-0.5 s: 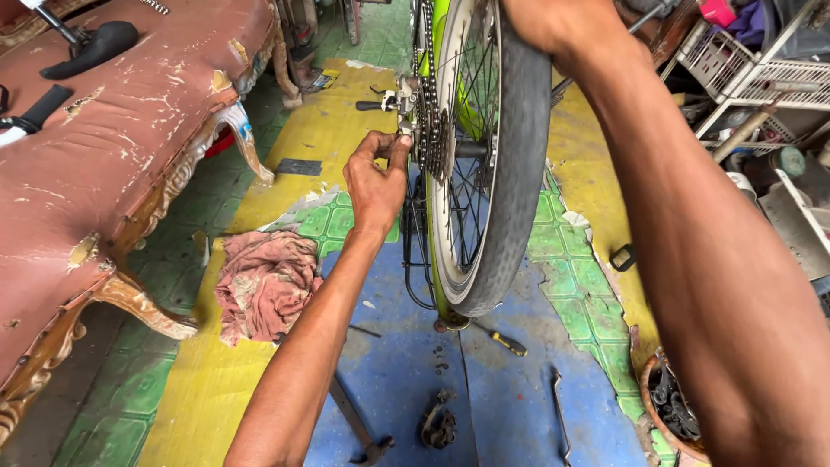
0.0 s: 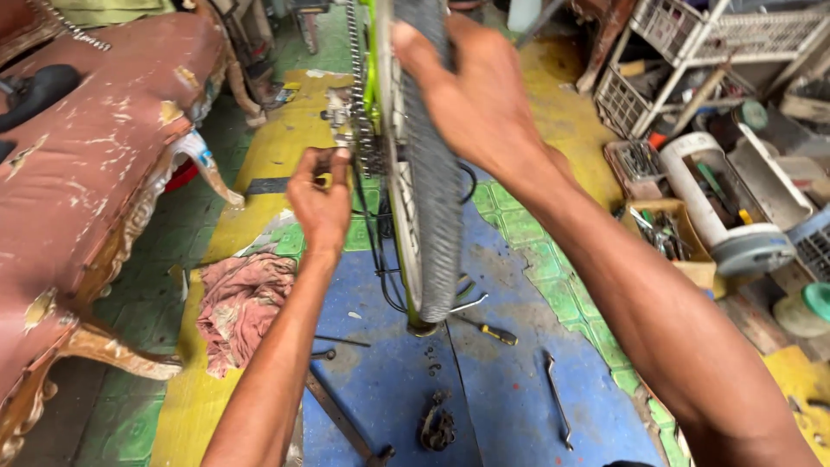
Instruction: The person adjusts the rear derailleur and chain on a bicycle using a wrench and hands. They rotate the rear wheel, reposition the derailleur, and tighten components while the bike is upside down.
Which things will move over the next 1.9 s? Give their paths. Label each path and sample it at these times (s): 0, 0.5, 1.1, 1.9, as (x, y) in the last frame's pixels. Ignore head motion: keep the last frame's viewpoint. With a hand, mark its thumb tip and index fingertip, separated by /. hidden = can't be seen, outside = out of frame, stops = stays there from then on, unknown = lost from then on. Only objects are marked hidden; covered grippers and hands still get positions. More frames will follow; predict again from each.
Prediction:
bicycle rear wheel with gray tire: (421, 156) (420, 158) (417, 160) (403, 145)
left hand: (341, 152)/(338, 159) (334, 153)/(327, 165) (365, 247)/(359, 229) (456, 276)/(422, 249)

